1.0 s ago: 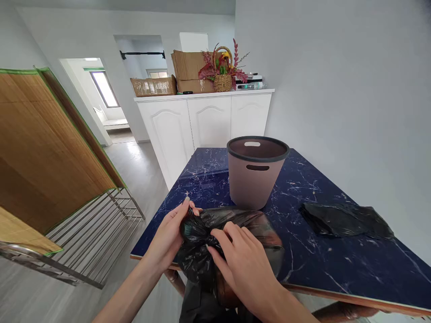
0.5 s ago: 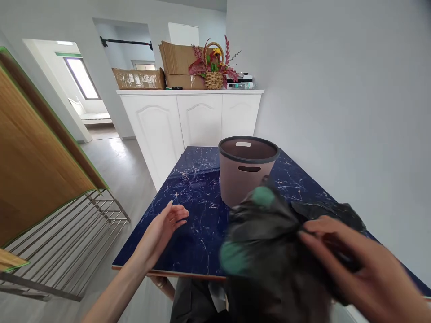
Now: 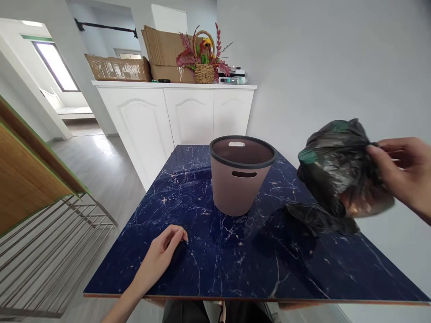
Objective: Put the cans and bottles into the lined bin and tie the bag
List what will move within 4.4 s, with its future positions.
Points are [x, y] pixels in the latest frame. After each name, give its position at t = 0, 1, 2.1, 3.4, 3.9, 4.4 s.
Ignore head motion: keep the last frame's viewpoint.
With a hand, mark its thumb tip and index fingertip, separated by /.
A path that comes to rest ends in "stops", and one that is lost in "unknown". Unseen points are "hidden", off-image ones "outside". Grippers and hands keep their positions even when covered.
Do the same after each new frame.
black trash bag with recyclables: [342, 169] [292, 175] stops
black bin liner: [320, 221] [320, 221] [319, 216] hidden [213, 221] [191, 221]
left hand: [184, 230]/[185, 241] [188, 233]/[189, 244] [188, 228]/[188, 240] [185, 231]/[187, 243] [200, 237]/[202, 241] [163, 211]/[161, 207]
right hand: [370, 151]/[372, 145] [301, 189]/[302, 174] [306, 238]/[298, 220] unknown

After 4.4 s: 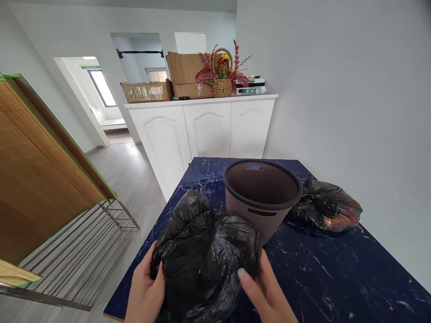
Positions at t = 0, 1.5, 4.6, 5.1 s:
black bin liner: [205, 260] [194, 293] [267, 229] [257, 208]
left hand: [178, 250]/[176, 238] [187, 262]/[165, 302] [157, 93]/[128, 154] [205, 134]/[195, 166]
right hand: [241, 258]/[245, 234] [212, 227]/[220, 259] unknown

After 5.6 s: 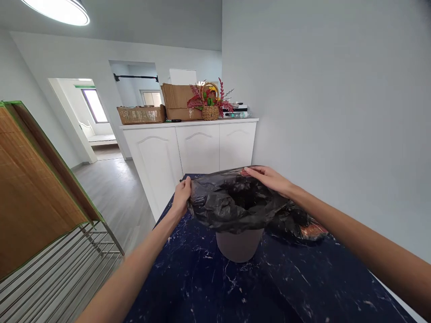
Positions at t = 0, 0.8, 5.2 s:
black bin liner: [236, 199] [242, 204] [376, 244]
mauve plastic waste bin: [239, 240] [242, 235] [366, 276]
left hand: [199, 176]/[200, 184] [233, 231]/[211, 190] [190, 285]/[192, 258]
right hand: [244, 169]/[240, 175] [270, 238]/[264, 221] unknown

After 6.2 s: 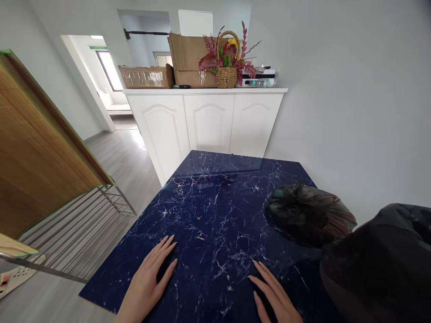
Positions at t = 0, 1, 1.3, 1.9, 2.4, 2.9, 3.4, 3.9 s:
black trash bag with recyclables: [310, 215] [310, 215] [309, 209] [245, 209] [233, 210] [234, 211] [230, 211] [230, 212]
left hand: [174, 264]/[178, 241] [171, 267]/[177, 248] [171, 266]/[176, 247] [199, 251]/[203, 233] [208, 221]/[212, 213] [211, 225]/[214, 219] [194, 212]/[195, 206] [203, 216]/[201, 207]

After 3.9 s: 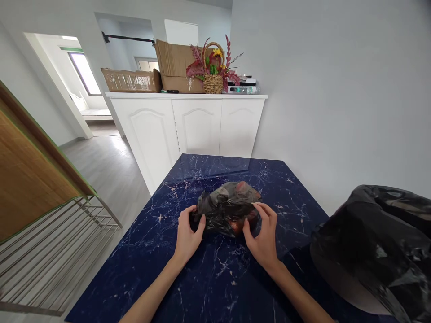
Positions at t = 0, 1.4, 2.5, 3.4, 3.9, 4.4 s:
black trash bag with recyclables: [228, 209] [221, 224] [214, 225] [218, 222] [220, 217] [214, 240]
clear bottle with teal cap: hidden [207, 228] [149, 196] stops
left hand: [202, 217]/[199, 208] [210, 234]/[203, 227] [144, 173]/[142, 173] [204, 212]/[203, 210] [208, 212]/[204, 204] [191, 207]/[180, 200]
right hand: [247, 220]/[252, 204] [239, 260]/[234, 263] [239, 260]/[232, 261] [241, 254]/[232, 250] [244, 243]/[236, 220] [243, 244]/[240, 221]

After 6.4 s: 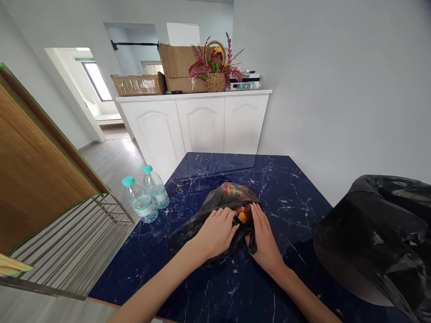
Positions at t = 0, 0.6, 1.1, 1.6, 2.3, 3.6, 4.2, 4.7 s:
black trash bag with recyclables: [215, 220] [221, 217] [221, 222] [222, 223] [222, 223] [241, 219] [233, 226] [233, 227]
orange soda can: [242, 215] [241, 206] [156, 235] [127, 236] [136, 229] stops
orange soda can: [234, 190] [234, 190] [234, 190] [234, 190] [234, 190] [236, 199] [179, 227] [114, 263]
left hand: [239, 227]/[240, 219] [242, 217]/[236, 199] [158, 232]/[152, 227] [137, 228]/[120, 233] [186, 252]/[193, 245] [239, 212]/[236, 191] [187, 231]/[182, 211] [135, 260]/[116, 252]
right hand: [250, 230]/[251, 206] [251, 229]/[255, 205] [247, 230]/[249, 208] [248, 248]/[236, 221] [236, 237]/[231, 215] [266, 209]/[273, 196] [266, 218]/[267, 203] [265, 218]/[264, 207]

